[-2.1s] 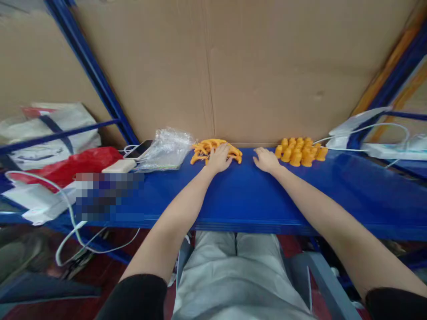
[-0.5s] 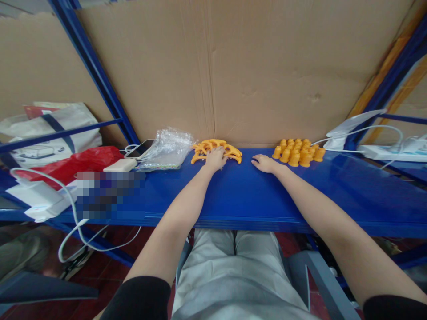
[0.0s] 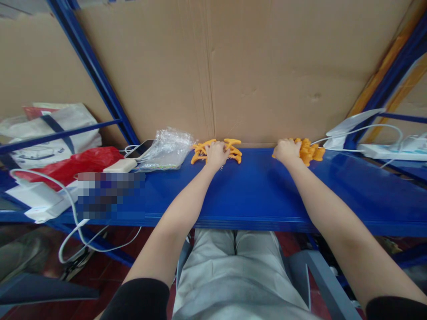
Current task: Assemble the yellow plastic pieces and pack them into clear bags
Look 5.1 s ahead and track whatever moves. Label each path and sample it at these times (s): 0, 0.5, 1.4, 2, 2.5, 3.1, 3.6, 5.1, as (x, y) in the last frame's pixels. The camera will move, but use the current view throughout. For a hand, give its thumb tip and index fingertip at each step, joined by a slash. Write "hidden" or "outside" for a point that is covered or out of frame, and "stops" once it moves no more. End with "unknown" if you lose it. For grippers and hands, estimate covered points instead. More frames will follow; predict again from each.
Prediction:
yellow bell-shaped plastic sleeve: (284, 156) (282, 157) (260, 156) (254, 150) (252, 147) (250, 148) stops
left hand: (227, 149)/(227, 150) (222, 142)/(222, 137) (229, 146)/(232, 144) (232, 153)/(235, 152) (232, 152)/(235, 152) (236, 149)/(241, 146) (230, 148)/(233, 141) (231, 149)/(230, 145)
right hand: (277, 146)/(276, 146) (276, 150)/(280, 146) (256, 160)/(257, 159) (254, 153)/(251, 150) (252, 149)/(247, 145) (248, 151)/(241, 144) (248, 151)/(243, 145) (250, 140)/(249, 143)

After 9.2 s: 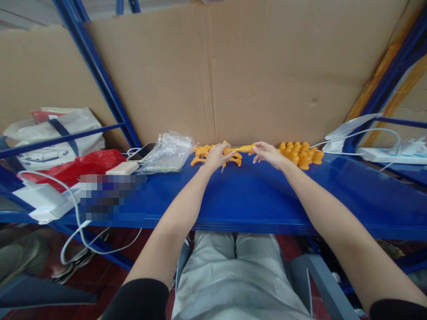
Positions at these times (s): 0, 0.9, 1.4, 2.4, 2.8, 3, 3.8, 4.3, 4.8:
yellow bell-shaped plastic sleeve: (248, 148) (248, 147) (248, 149) (247, 148) (247, 148) (248, 149) (247, 150) (246, 154) (247, 157)
left hand: (233, 152)/(230, 149) (233, 150)/(229, 149) (234, 151)/(231, 149) (234, 151)/(230, 150) (235, 150)/(231, 148) (235, 151)/(232, 148) (233, 152)/(230, 149) (231, 151)/(232, 145) (235, 154)/(239, 145)
right hand: (249, 147)/(251, 147) (249, 146)/(249, 143) (250, 141)/(255, 154) (246, 144)/(251, 148) (248, 140)/(253, 154) (248, 140)/(252, 153) (248, 146)/(250, 150) (246, 159)/(249, 154) (245, 159)/(244, 156)

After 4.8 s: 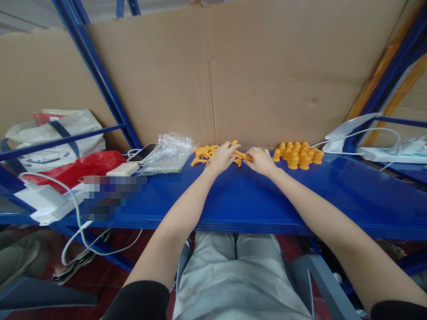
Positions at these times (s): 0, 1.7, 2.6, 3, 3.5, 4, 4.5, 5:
yellow T-shaped corkscrew handle: (234, 148) (277, 134) (279, 133) stops
yellow bell-shaped plastic sleeve: (248, 157) (274, 148) stops
yellow bell-shaped plastic sleeve: (276, 156) (276, 156) (276, 156) (276, 156) (276, 156) (276, 156) (270, 160) (265, 160)
left hand: (235, 154)/(239, 145) (231, 155)/(236, 150) (231, 155)/(237, 150) (231, 155)/(237, 151) (232, 155)/(237, 152) (230, 157)/(236, 153) (229, 162)/(234, 160) (225, 160)/(228, 160)
right hand: (245, 159)/(244, 157) (273, 140)/(275, 140) (275, 141)/(278, 139) (277, 141)/(277, 141) (278, 141)/(280, 140) (278, 144)/(282, 142) (266, 157)/(273, 154) (261, 162)/(266, 163)

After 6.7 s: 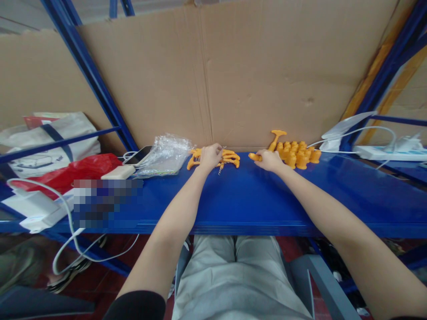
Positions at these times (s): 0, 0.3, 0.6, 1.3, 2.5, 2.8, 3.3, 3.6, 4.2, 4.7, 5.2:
yellow T-shaped corkscrew handle: (212, 152) (213, 154) (211, 154) (222, 153) (224, 155) stops
yellow bell-shaped plastic sleeve: (255, 157) (254, 158) (253, 158) (251, 157) (245, 154) stops
left hand: (219, 151)/(221, 149) (221, 157)/(227, 152) (218, 160)/(220, 154) (218, 152)/(220, 149) (228, 156)/(226, 154) (229, 156)/(226, 153) stops
right hand: (255, 160)/(255, 158) (255, 161)/(254, 159) (254, 162)/(253, 158) (251, 162)/(250, 157) (247, 158)/(245, 150) (246, 152)/(248, 152) (246, 157)/(246, 149) (244, 149)/(250, 159) (245, 152)/(248, 155) (249, 145)/(246, 155) (248, 151)/(245, 152)

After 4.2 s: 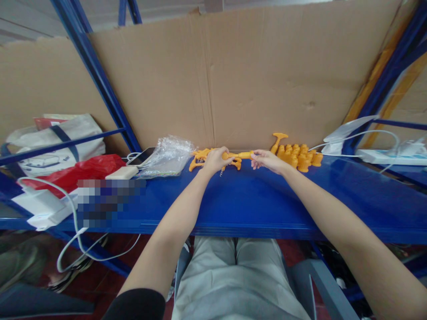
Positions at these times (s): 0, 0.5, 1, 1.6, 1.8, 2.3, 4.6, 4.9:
yellow T-shaped corkscrew handle: (227, 156) (227, 155) (228, 155) (228, 157) (232, 157) (242, 142) (267, 137) (267, 137)
yellow bell-shaped plastic sleeve: (247, 156) (248, 154) (248, 155) (246, 158) (248, 158) (253, 156) (265, 150) (265, 150)
yellow bell-shaped plastic sleeve: hidden hidden hidden hidden (286, 156) (286, 156) (280, 155) (271, 156)
left hand: (232, 157)/(228, 155) (233, 157)/(229, 154) (232, 157)/(229, 154) (232, 158)/(230, 155) (234, 160)/(231, 155) (232, 157)/(236, 145) (224, 165)/(231, 162) (224, 163)/(227, 161)
right hand: (247, 155)/(249, 157) (250, 148)/(248, 157) (249, 153)/(246, 155) (248, 152)/(246, 155) (240, 158)/(239, 154) (246, 151)/(245, 150) (275, 148)/(275, 147) (270, 152)/(267, 151)

